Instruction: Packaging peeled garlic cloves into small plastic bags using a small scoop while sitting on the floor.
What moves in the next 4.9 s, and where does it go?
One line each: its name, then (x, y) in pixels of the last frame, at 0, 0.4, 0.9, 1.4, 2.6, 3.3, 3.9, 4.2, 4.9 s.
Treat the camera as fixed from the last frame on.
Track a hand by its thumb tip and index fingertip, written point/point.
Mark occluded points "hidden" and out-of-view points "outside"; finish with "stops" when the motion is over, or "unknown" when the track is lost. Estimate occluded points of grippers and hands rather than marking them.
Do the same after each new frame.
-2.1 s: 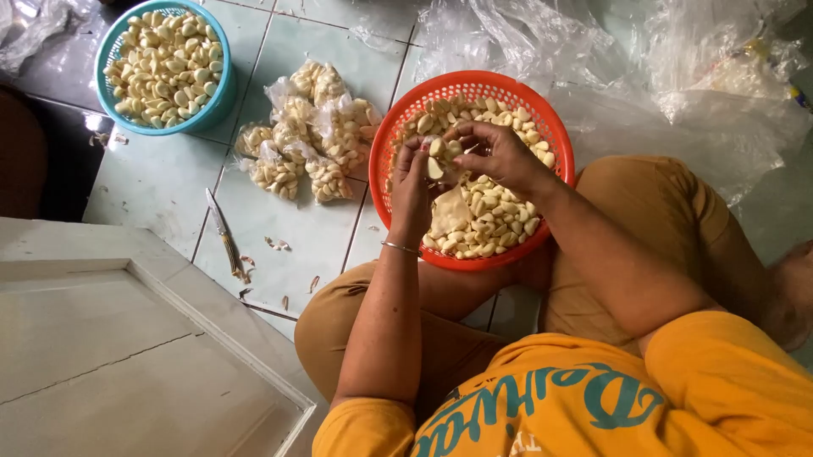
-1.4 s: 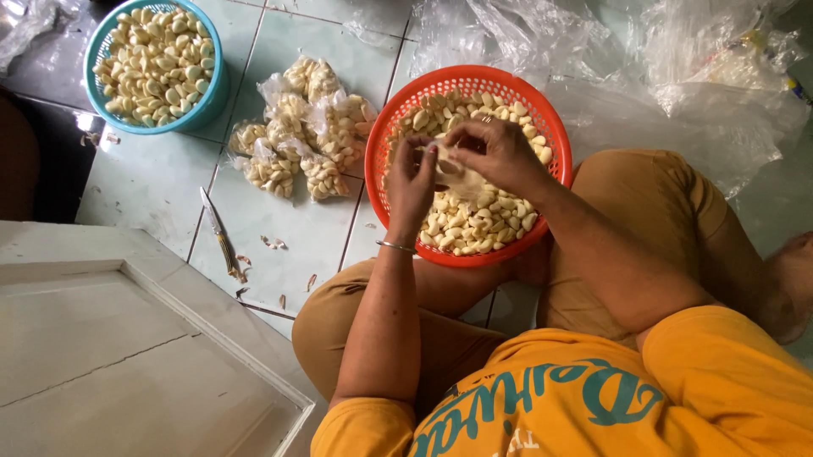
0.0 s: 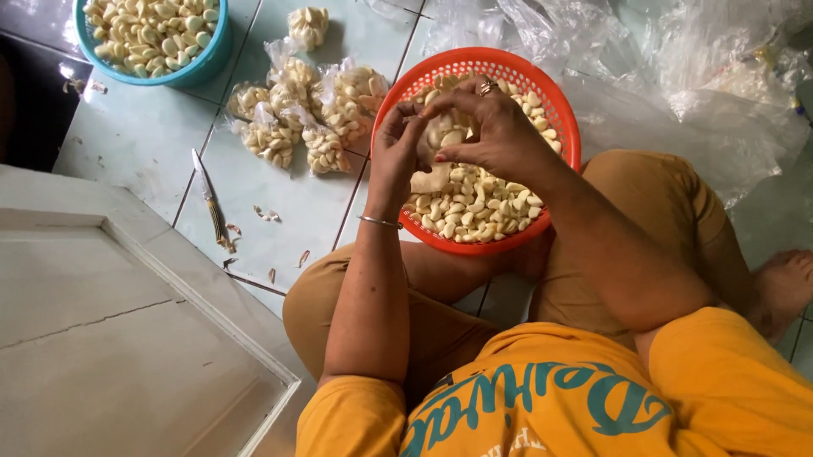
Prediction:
small clear plastic bag of garlic: (434, 165) (432, 162) (440, 154) (418, 147) (425, 171) (449, 146) (438, 161) (430, 167) (437, 154)
left hand: (422, 115)/(424, 113) (430, 119)/(434, 107) (438, 113)/(437, 112) (395, 99)/(398, 100) (410, 109)/(415, 111) (437, 106)/(437, 110) (419, 106)/(425, 109) (412, 107)/(420, 111) (424, 115)/(428, 117)
right hand: (442, 156)/(428, 120) (450, 149)/(439, 115) (446, 131)/(437, 128) (473, 204)/(448, 196) (419, 137)/(417, 101) (463, 137)/(445, 101) (452, 138)/(436, 114) (438, 133)/(420, 118) (486, 206)/(467, 180)

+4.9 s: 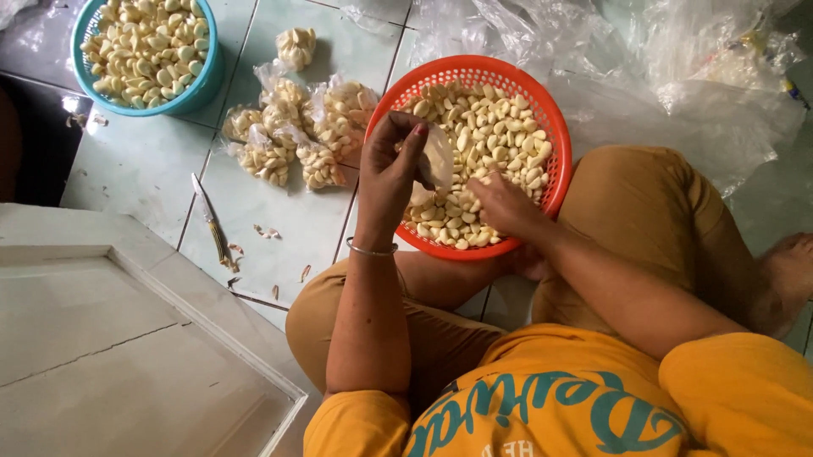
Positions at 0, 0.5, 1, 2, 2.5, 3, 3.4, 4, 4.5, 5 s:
small clear plastic bag of garlic: (432, 165) (423, 170) (412, 184) (417, 183) (422, 162) (418, 152) (419, 151) (415, 162) (413, 156) (416, 164)
left hand: (417, 129)/(422, 130) (408, 122)/(414, 127) (386, 120)/(392, 121) (403, 124)/(407, 124) (407, 126)/(410, 123) (391, 122)/(396, 118) (393, 120)/(400, 116) (399, 126)/(402, 122) (393, 123)/(397, 120) (452, 171)/(395, 86)
right hand: (487, 212)/(467, 187) (439, 152)/(436, 117) (413, 158)/(388, 125) (430, 148)/(426, 119) (439, 131)/(434, 120) (473, 227)/(450, 206) (484, 175)/(472, 157) (415, 136)/(410, 122) (435, 176)/(436, 156) (428, 151)/(428, 144)

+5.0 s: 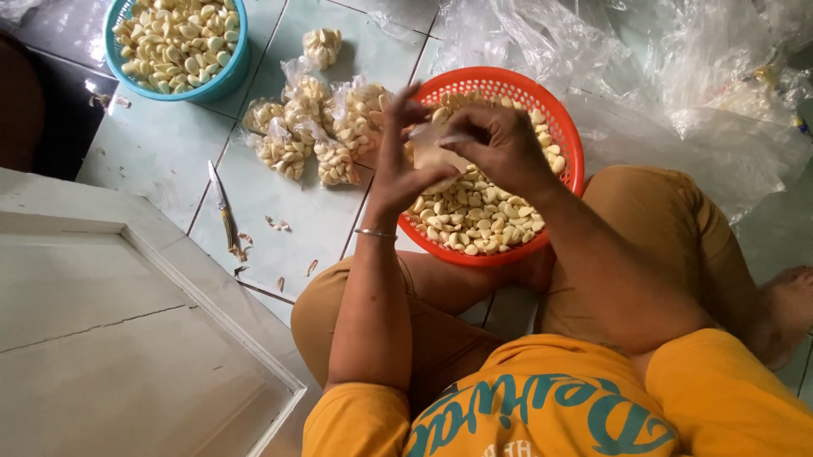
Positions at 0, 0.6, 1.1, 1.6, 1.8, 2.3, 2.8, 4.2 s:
small clear plastic bag of garlic: (433, 159) (477, 163) (473, 199) (448, 132) (404, 132) (449, 143) (468, 153) (458, 159)
left hand: (468, 168)/(418, 82) (478, 185)/(465, 193) (484, 196)/(478, 190) (442, 133)/(471, 135) (429, 141)/(442, 145) (448, 163)/(441, 166) (468, 169)/(474, 161) (453, 157)/(439, 130)
right hand: (445, 147)/(446, 140) (451, 159)/(455, 135) (507, 185)/(510, 191) (461, 189)/(464, 189) (478, 211)/(478, 218) (457, 167)/(455, 163) (480, 145)/(483, 140) (466, 164)/(462, 160)

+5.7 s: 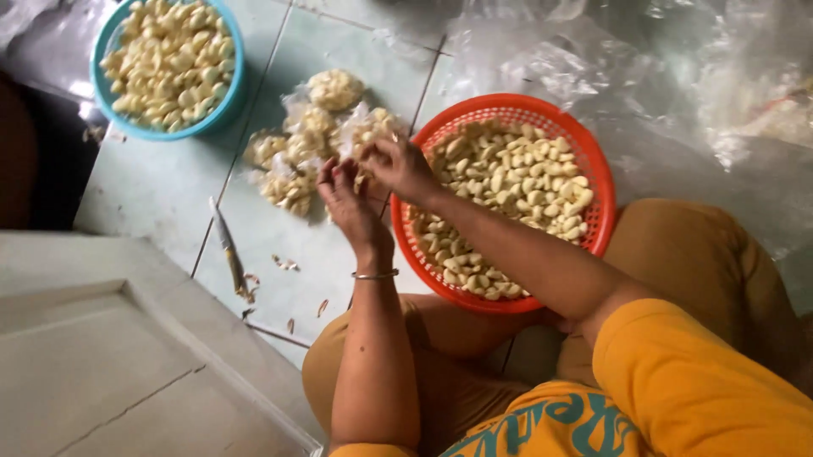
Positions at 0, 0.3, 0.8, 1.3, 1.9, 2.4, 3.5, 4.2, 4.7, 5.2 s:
small clear plastic bag of garlic: hidden hidden hidden (566, 76) (470, 146) (454, 135) (464, 160) (472, 167) (384, 156) (402, 173)
left hand: (339, 172)/(338, 156) (348, 167)/(343, 151) (367, 168)/(358, 152) (384, 172)/(381, 156) (341, 171)/(394, 141) (437, 172)/(433, 172) (434, 174)/(435, 168) (482, 199)/(472, 178) (375, 168)/(357, 155) (385, 165)/(376, 155)
right hand: (367, 163)/(365, 157) (495, 133)/(483, 126) (561, 84)/(566, 89) (596, 83)/(583, 75) (586, 111)/(574, 108) (446, 206)/(462, 153) (467, 184)/(464, 149) (484, 154)/(480, 126) (430, 256)/(421, 226) (465, 276)/(451, 252)

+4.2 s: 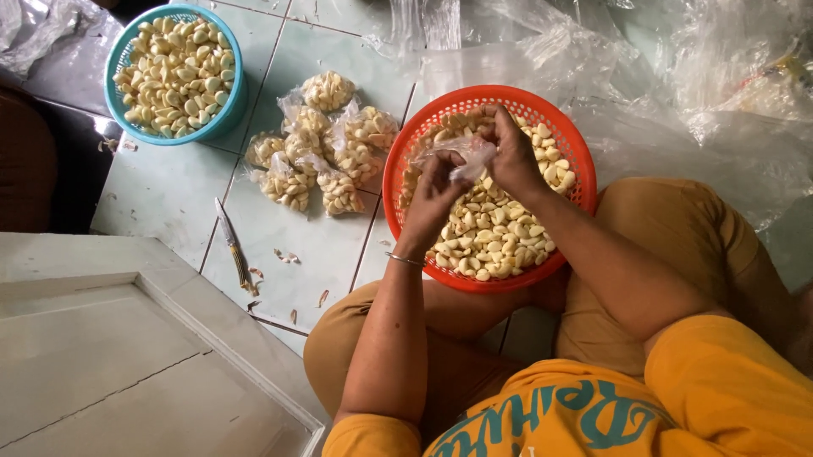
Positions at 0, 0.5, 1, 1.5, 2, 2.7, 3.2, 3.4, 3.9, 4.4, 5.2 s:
small clear plastic bag of garlic: (465, 155) (380, 146) (398, 161) (449, 183) (458, 189) (449, 179) (446, 178) (446, 176) (451, 176) (447, 177) (475, 190)
left hand: (475, 184)/(465, 165) (372, 157)/(354, 146) (381, 153)/(373, 144) (426, 166)/(423, 163) (438, 162)/(442, 159) (425, 157)/(428, 156) (422, 157)/(426, 157) (424, 155)/(428, 155) (438, 159)/(441, 157) (424, 154)/(425, 156) (464, 168)/(472, 162)
right hand: (477, 142)/(472, 115) (427, 243)/(417, 214) (463, 265)/(449, 242) (504, 197)/(483, 190) (458, 191)/(441, 171) (517, 256)/(509, 223) (474, 267)/(454, 247) (492, 250)/(468, 246) (467, 190)/(455, 187) (542, 216)/(538, 174) (468, 249)/(464, 215)

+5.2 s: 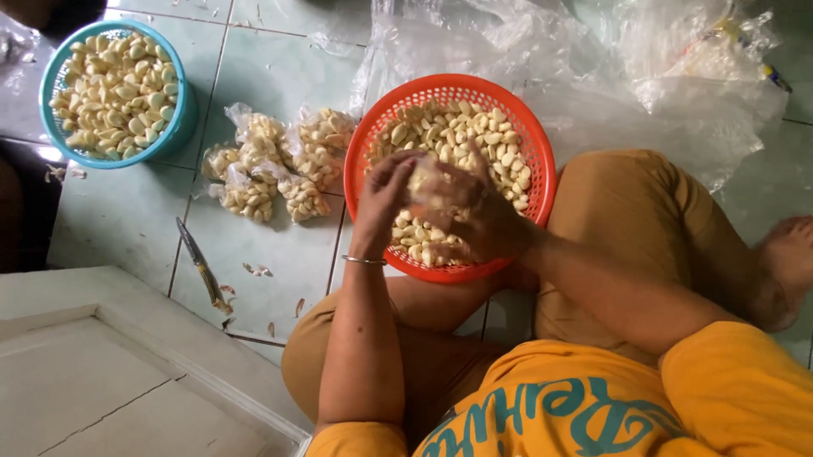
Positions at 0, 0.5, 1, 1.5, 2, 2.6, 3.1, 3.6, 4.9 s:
small clear plastic bag of garlic: (428, 182) (440, 194) (441, 196) (442, 195) (443, 195) (431, 197) (415, 188) (418, 189) (420, 198)
left hand: (413, 161)/(422, 153) (442, 176)/(446, 168) (436, 174)/(443, 176) (439, 173)/(447, 176) (439, 175)/(445, 179) (429, 175)/(436, 168) (403, 163)/(405, 152) (406, 163)/(405, 160) (414, 162)/(415, 155)
right hand: (424, 245)/(415, 211) (414, 292)/(389, 259) (417, 295)/(395, 257) (415, 297)/(388, 259) (416, 297)/(389, 262) (421, 276)/(404, 235) (455, 206)/(449, 157) (472, 202)/(452, 194) (441, 171)/(418, 160)

